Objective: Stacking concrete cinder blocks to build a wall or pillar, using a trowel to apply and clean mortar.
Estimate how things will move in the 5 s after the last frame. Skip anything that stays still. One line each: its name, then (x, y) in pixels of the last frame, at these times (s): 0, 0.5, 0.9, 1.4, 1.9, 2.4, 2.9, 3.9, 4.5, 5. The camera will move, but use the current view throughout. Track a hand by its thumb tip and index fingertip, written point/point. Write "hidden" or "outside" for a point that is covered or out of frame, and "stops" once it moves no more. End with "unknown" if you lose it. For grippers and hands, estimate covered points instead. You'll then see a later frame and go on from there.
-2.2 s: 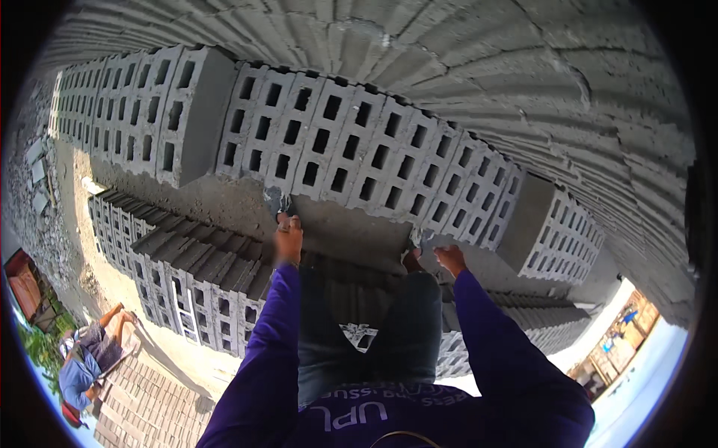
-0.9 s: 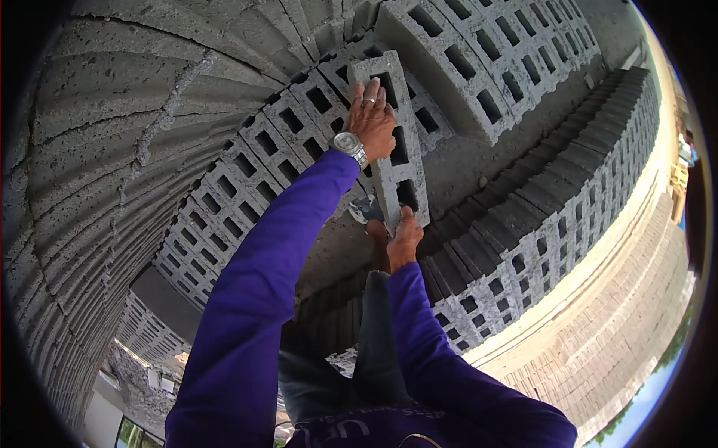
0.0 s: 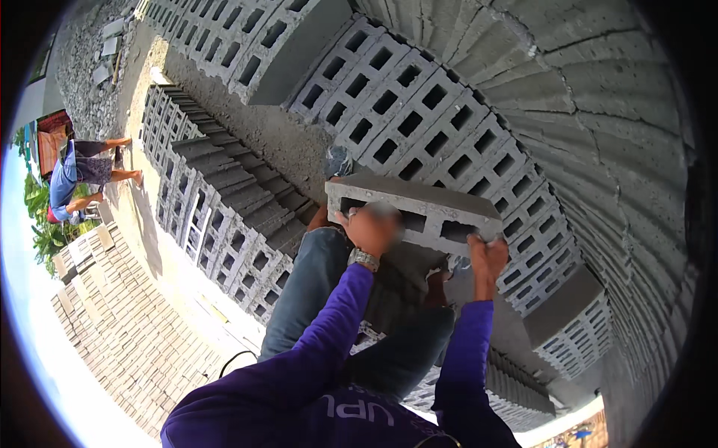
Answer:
gray three-hole cinder block: (413, 216) (298, 84) (282, 70) (302, 70) (316, 55) stops
gray three-hole cinder block: (567, 320) (567, 320) (567, 320) (567, 320) (567, 320) (567, 320) (567, 320) (541, 312) (532, 317) (476, 275)
left hand: (392, 215)/(371, 214) (300, 101)/(294, 122) (255, 126)/(259, 137) (278, 118)/(273, 134) (291, 99)/(290, 114) (305, 158)/(306, 162) (457, 280)/(453, 273) (545, 305)/(552, 293) (543, 313)/(544, 310) (467, 270)/(454, 256)
right hand: (474, 236)/(484, 237) (347, 38)/(365, 32) (309, 69)/(323, 45) (327, 67)/(337, 60) (329, 44)/(342, 37) (434, 221)/(439, 220) (536, 355)/(524, 349) (508, 324)/(496, 317) (490, 331)/(484, 321) (502, 317)/(502, 321)

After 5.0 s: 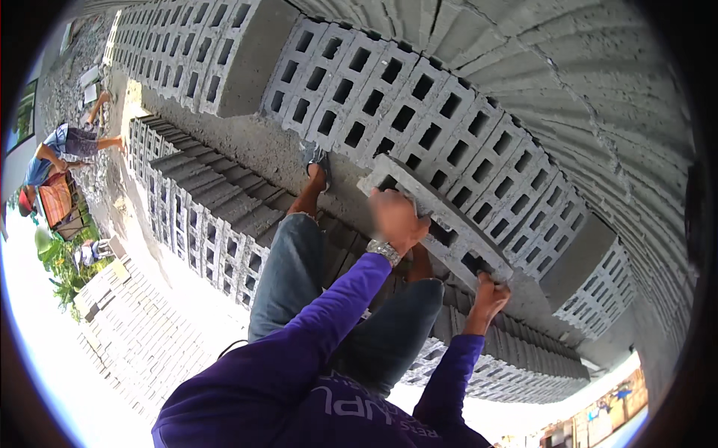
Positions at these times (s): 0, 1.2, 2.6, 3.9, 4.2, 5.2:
gray three-hole cinder block: (438, 225) (274, 92) (270, 59) stops
gray three-hole cinder block: (586, 280) (586, 280) (586, 280) (562, 281) (557, 275) (359, 178)
left hand: (425, 221)/(409, 209) (252, 131)/(263, 139) (348, 176)/(352, 179) (564, 284)/(579, 271) (563, 273)/(574, 271) (344, 188)/(314, 189)
right hand: (483, 271)/(488, 277) (281, 78)/(294, 58) (495, 266)/(495, 269) (509, 285)/(499, 278) (512, 292)/(505, 284) (425, 163)/(447, 163)

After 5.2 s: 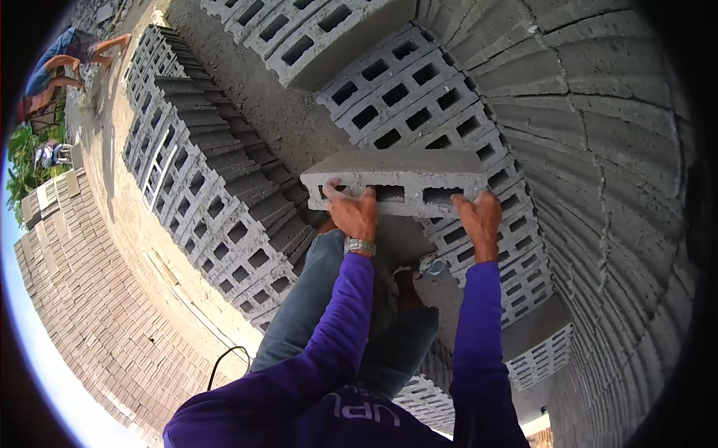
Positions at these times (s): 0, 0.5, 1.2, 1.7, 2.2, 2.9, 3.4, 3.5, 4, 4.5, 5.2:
gray three-hole cinder block: (393, 188) (362, 78) (365, 71) (371, 56) (379, 51) stops
gray three-hole cinder block: (523, 297) (523, 297) (523, 297) (523, 297) (523, 297) (523, 297) (507, 271) (505, 269) (501, 260) (502, 263) (512, 284)
left hand: (369, 191)/(338, 179) (342, 105)/(324, 104) (323, 122)/(323, 130) (329, 94)/(331, 110) (320, 161)/(322, 163) (520, 291)/(521, 281) (467, 291)/(473, 280) (460, 293)/(472, 283) (458, 283)/(465, 275) (457, 286)/(467, 277) (494, 293)/(507, 282)
right hand: (457, 199)/(474, 206) (423, 51)/(438, 46) (382, 66)/(399, 60) (388, 46)/(408, 38) (440, 237)/(441, 242) (496, 370)/(485, 359) (484, 349)/(475, 335) (483, 340)/(474, 327) (489, 316)/(481, 308) (491, 323)/(484, 313) (496, 328)/(490, 320)

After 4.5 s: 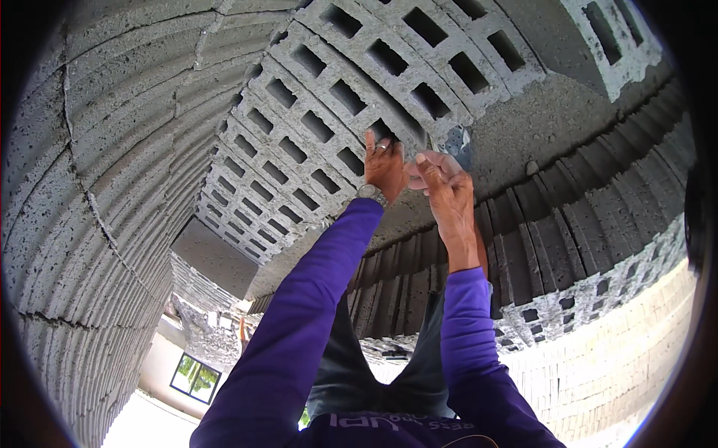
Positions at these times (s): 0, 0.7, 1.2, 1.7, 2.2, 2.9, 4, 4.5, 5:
left hand: (407, 166)/(395, 147) (421, 90)/(394, 65) (413, 95)/(396, 87) (434, 69)/(407, 45) (438, 72)/(425, 61) (487, 37)/(470, 22) (500, 192)/(504, 172) (397, 191)/(396, 185) (431, 131)/(444, 145)
right hand: (427, 159)/(421, 156) (450, 138)/(444, 138) (480, 139)/(470, 139) (489, 132)/(477, 134) (481, 137)/(471, 140) (497, 131)/(484, 134) (520, 134)/(512, 136) (512, 106)/(513, 113) (505, 79)/(505, 91)

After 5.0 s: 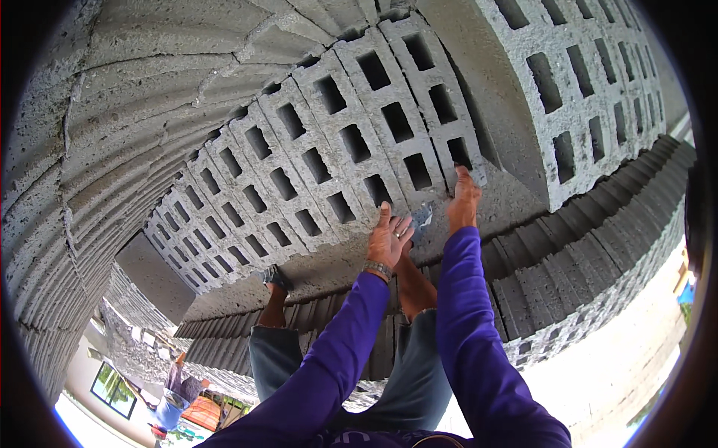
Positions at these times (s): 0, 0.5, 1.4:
left hand: (384, 205)/(390, 214) (391, 198)/(395, 201) (422, 182)/(431, 183)

